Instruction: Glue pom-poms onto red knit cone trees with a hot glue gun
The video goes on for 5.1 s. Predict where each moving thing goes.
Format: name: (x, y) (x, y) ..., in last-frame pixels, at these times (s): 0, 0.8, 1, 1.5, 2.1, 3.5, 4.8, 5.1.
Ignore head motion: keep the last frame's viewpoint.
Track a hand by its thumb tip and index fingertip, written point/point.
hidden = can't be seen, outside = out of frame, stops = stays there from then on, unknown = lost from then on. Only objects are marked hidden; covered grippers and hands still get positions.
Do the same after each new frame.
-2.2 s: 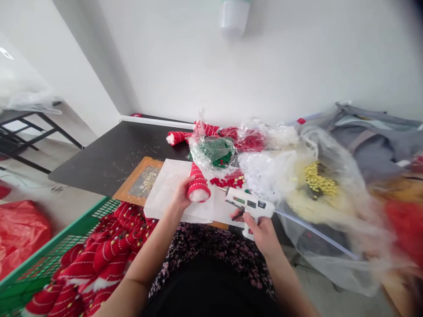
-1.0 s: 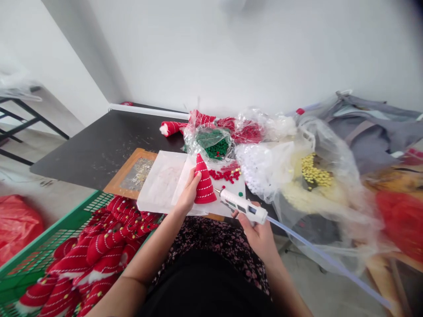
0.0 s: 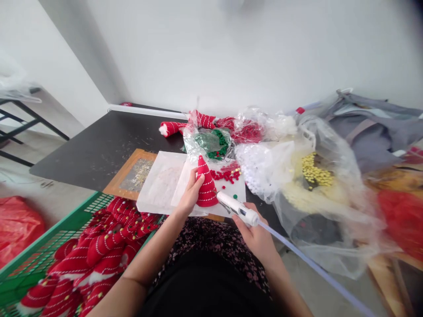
red knit cone tree with white stitching: (206, 185) (205, 184) (206, 184) (207, 184) (207, 186) (210, 189) (211, 193) (207, 190)
white hot glue gun: (238, 209) (248, 202) (249, 207) (232, 212) (238, 204) (250, 197) (248, 192) (255, 199)
left hand: (203, 173)/(203, 170) (201, 171)/(204, 170) (204, 172)/(203, 170) (210, 174)/(203, 168) (211, 176)/(205, 171) (209, 178)/(207, 172) (214, 185)/(212, 177) (208, 181)/(206, 174)
right hand: (235, 214)/(235, 210) (243, 208)/(239, 215) (242, 215)/(241, 210) (229, 219)/(230, 216) (234, 211)/(234, 203) (242, 205)/(240, 202) (239, 200)/(238, 197) (247, 206)/(248, 203)

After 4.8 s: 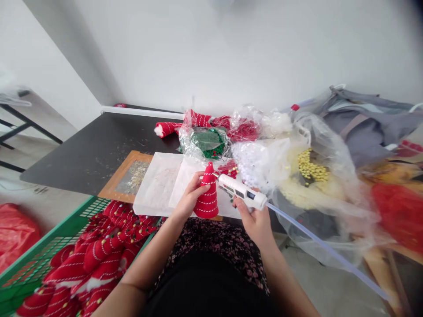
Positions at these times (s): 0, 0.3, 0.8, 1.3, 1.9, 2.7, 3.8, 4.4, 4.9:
red knit cone tree with white stitching: (208, 194) (203, 191) (197, 186) (199, 182) (203, 180) (201, 176) (201, 178) (202, 178) (205, 181)
white hot glue gun: (243, 192) (251, 199) (248, 205) stops
small green pom-pom: hidden hidden hidden hidden hidden hidden (217, 155) (207, 170) (210, 173)
left hand: (211, 185)/(209, 177) (204, 181)/(202, 175) (196, 176)/(193, 171) (199, 173)/(197, 169) (204, 170)/(202, 166) (201, 166)/(199, 163) (200, 166)/(200, 163) (201, 166)/(202, 162) (207, 171)/(205, 166)
right hand: (236, 199)/(235, 196) (245, 205)/(245, 202) (250, 210)/(258, 219) (230, 182)/(226, 183) (218, 179)/(216, 178) (209, 189)/(205, 192) (221, 157)/(217, 156) (205, 170)/(207, 171) (207, 159)/(209, 161)

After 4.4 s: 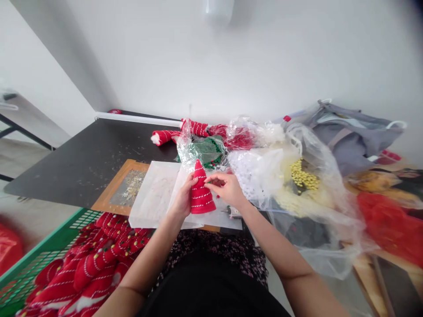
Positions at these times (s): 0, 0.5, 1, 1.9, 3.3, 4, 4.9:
red knit cone tree with white stitching: (201, 190) (204, 194) (203, 192) (217, 191) (212, 190) (208, 189) (216, 194)
small green pom-pom: (206, 183) (209, 185) (212, 187) (224, 187) (219, 186) (214, 184) hidden
small yellow pom-pom: hidden hidden hidden hidden hidden (232, 176) (219, 181)
left hand: (200, 179)/(200, 174) (206, 184)/(204, 178) (205, 182)/(202, 178) (218, 182)/(216, 178) (213, 179)/(209, 177) (208, 179)/(206, 177) (218, 184)/(215, 179)
right hand: (204, 184)/(205, 184) (206, 173)/(208, 174) (269, 166)/(266, 165) (262, 188)/(256, 186) (236, 181)/(228, 179) (234, 179)/(230, 179) (219, 181)/(217, 183)

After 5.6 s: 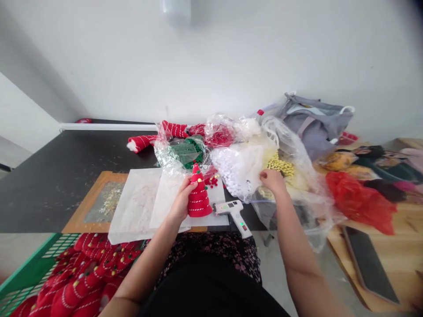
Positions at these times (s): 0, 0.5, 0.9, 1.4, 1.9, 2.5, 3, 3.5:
red knit cone tree with white stitching: (198, 193) (195, 192) (193, 193) stops
small green pom-pom: (206, 188) (202, 187) (198, 187) (192, 186) (193, 185) (192, 185) (197, 185) hidden
small yellow pom-pom: (200, 180) (196, 180) (189, 178) (185, 178) (185, 177) (184, 176) (189, 177) (194, 179)
small yellow pom-pom: hidden hidden (206, 192) (199, 193) (199, 192) (198, 190) (201, 190) hidden
left hand: (199, 183)/(196, 180) (194, 182)/(192, 179) (191, 181)/(195, 176) (186, 181)/(192, 179) (187, 180)/(191, 178) (186, 180)/(187, 177) (189, 180)/(188, 177) (192, 184)/(189, 179)

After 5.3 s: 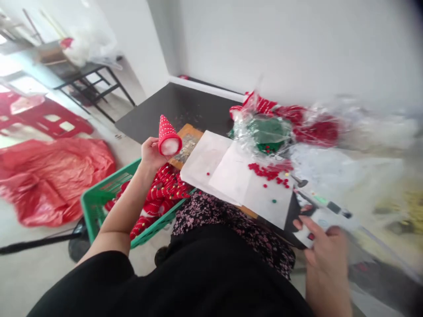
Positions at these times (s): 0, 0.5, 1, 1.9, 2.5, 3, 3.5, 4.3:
red knit cone tree with white stitching: (168, 137) (151, 173) (158, 180) (250, 173) (261, 175) (261, 174) (263, 177) (260, 177)
white hot glue gun: (324, 211) hidden hidden (302, 215) (288, 216) (298, 219) (291, 211) (300, 212)
left hand: (159, 135)/(169, 135) (157, 164)/(165, 161) (170, 173)/(179, 166) (244, 163)/(244, 164) (257, 170)/(248, 159) (254, 164)/(247, 161) (255, 166)/(250, 161) (250, 164)/(252, 167)

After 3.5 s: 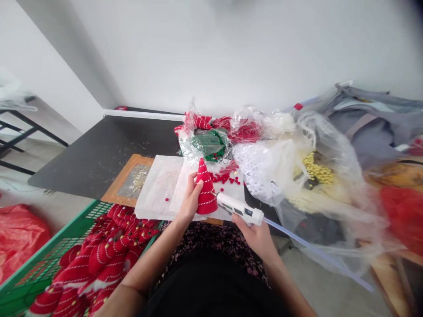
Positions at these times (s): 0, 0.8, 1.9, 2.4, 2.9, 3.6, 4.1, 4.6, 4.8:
red knit cone tree with white stitching: (206, 189) (204, 190) (207, 191) (208, 193) (208, 196) (210, 198) stops
white hot glue gun: (241, 209) (247, 206) (244, 210) (239, 204) (247, 200) stops
left hand: (202, 179)/(201, 175) (200, 179)/(205, 180) (206, 179)/(206, 177) (206, 182)/(207, 176) (205, 183)/(212, 182) (210, 185)/(214, 180) (209, 185)/(214, 178) (212, 188)/(215, 184) (211, 186)/(213, 182)
right hand: (233, 215)/(233, 218) (241, 210)/(238, 217) (236, 215)/(235, 213) (232, 210)/(230, 207) (240, 205)/(236, 215) (237, 207)/(235, 203) (238, 207)/(239, 205) (237, 203)/(237, 206) (239, 206)/(241, 203)

